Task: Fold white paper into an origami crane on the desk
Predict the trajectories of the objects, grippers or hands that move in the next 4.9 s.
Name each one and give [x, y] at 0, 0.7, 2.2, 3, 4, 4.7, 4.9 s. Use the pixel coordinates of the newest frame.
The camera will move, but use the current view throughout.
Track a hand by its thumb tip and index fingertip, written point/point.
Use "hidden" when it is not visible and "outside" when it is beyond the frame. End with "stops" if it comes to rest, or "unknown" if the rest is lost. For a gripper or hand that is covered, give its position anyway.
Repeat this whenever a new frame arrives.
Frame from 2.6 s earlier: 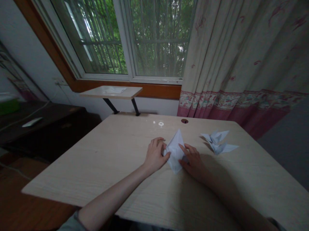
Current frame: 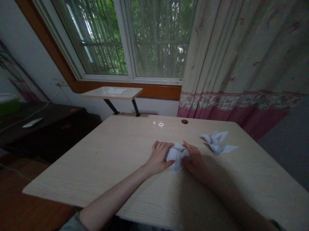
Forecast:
white origami paper: [177, 156] [177, 159] [176, 158] [176, 161] [175, 165] [175, 162] [176, 162]
left hand: [174, 160]/[174, 146] [173, 157]/[178, 152] [176, 165]/[176, 155] [168, 160]/[175, 154] [168, 155]/[174, 154] [168, 155]/[172, 155] [169, 157]/[172, 156]
right hand: [184, 158]/[184, 143] [185, 158]/[179, 152] [182, 167]/[176, 153] [187, 161]/[178, 151] [186, 157]/[180, 148] [187, 157]/[181, 152] [186, 157]/[178, 150]

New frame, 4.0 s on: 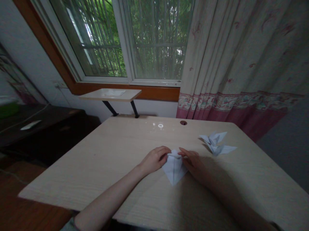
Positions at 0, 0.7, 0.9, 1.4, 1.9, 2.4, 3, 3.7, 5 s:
white origami paper: [174, 166] [174, 164] [174, 164] [175, 164] [175, 163] [174, 162] stops
left hand: [167, 156]/[173, 155] [167, 156]/[171, 156] [168, 159]/[170, 157] [177, 176]/[170, 159] [174, 172]/[171, 159] [167, 162]/[172, 159] [164, 159]/[173, 160] [171, 160]/[171, 163] [173, 161]/[170, 160]
right hand: [185, 158]/[179, 149] [186, 158]/[180, 153] [185, 159]/[177, 152] [185, 162]/[174, 154] [186, 162]/[175, 155] [187, 165]/[176, 156] [184, 163]/[178, 161] [184, 161]/[179, 162] [184, 158]/[182, 160]

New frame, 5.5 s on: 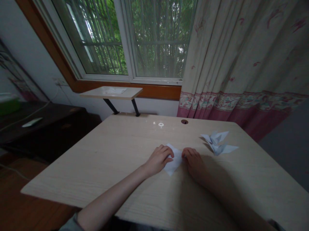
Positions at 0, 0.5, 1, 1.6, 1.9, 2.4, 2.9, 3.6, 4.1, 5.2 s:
white origami paper: [175, 159] [175, 160] [175, 160] [173, 154] [174, 156] [176, 161] [176, 163] [175, 155] [176, 153] [178, 159]
left hand: [173, 159]/[173, 158] [172, 160]/[176, 159] [173, 161]/[174, 159] [166, 156]/[173, 157] [168, 157]/[172, 159] [175, 168]/[172, 160] [174, 167]/[174, 161] [170, 157]/[172, 156] [175, 164]/[173, 159] [173, 160]/[176, 159]
right hand: [189, 158]/[184, 159] [191, 158]/[182, 155] [188, 161]/[175, 154] [184, 163]/[176, 156] [184, 163]/[177, 156] [187, 163]/[178, 162] [186, 162]/[177, 158] [184, 160]/[178, 159] [183, 161]/[179, 161] [183, 158]/[181, 161]

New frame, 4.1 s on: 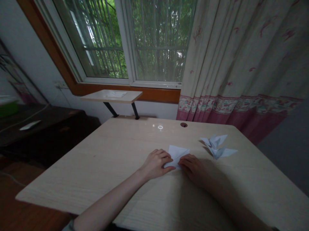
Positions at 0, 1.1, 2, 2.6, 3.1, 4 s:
white origami paper: [176, 157] [178, 162] stops
left hand: [174, 168]/[173, 162] [173, 163]/[175, 162] [172, 164]/[176, 162] [171, 164]/[176, 163] [171, 167]/[176, 164] [168, 161]/[172, 161]
right hand: [183, 164]/[179, 165] [183, 162]/[180, 165] [190, 165]/[180, 163] [188, 165]/[178, 163] [186, 167]/[176, 164] [178, 173]/[175, 162]

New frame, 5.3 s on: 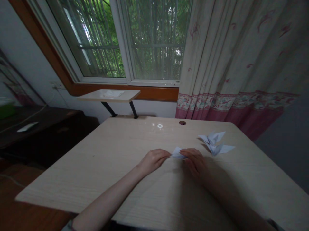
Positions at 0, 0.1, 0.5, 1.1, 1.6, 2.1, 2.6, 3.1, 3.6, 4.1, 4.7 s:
white origami paper: [178, 154] [179, 153] [179, 152] [176, 156] [175, 154] [175, 155] [174, 158] [171, 162] [171, 161] [173, 158] [174, 158]
left hand: [168, 157]/[172, 157] [168, 157]/[172, 157] [168, 154]/[170, 153] [168, 157]/[171, 155] [168, 157]/[170, 153] [169, 159]/[173, 160] [164, 155]/[171, 157] [162, 156]/[169, 155] [165, 155]/[170, 154] [173, 173]/[173, 156] [171, 161]/[172, 154]
right hand: [188, 159]/[181, 153] [191, 159]/[184, 151] [190, 154]/[191, 143] [185, 159]/[178, 156] [183, 160]/[175, 154] [183, 161]/[175, 155] [182, 161]/[176, 158] [182, 164]/[175, 163] [180, 165]/[172, 158] [179, 165]/[174, 156] [182, 163]/[177, 154]

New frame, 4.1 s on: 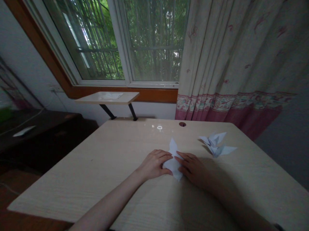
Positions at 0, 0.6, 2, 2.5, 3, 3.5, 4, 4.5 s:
left hand: [174, 176]/[174, 159] [172, 164]/[172, 157] [177, 177]/[175, 164] [177, 177]/[177, 154] [176, 176]/[176, 151] stops
right hand: [180, 167]/[174, 159] [184, 166]/[178, 157] [188, 159]/[183, 154] [188, 155]/[186, 150] [191, 153]/[187, 152] [187, 156]/[184, 157] [185, 160]/[180, 153] [184, 161]/[176, 154]

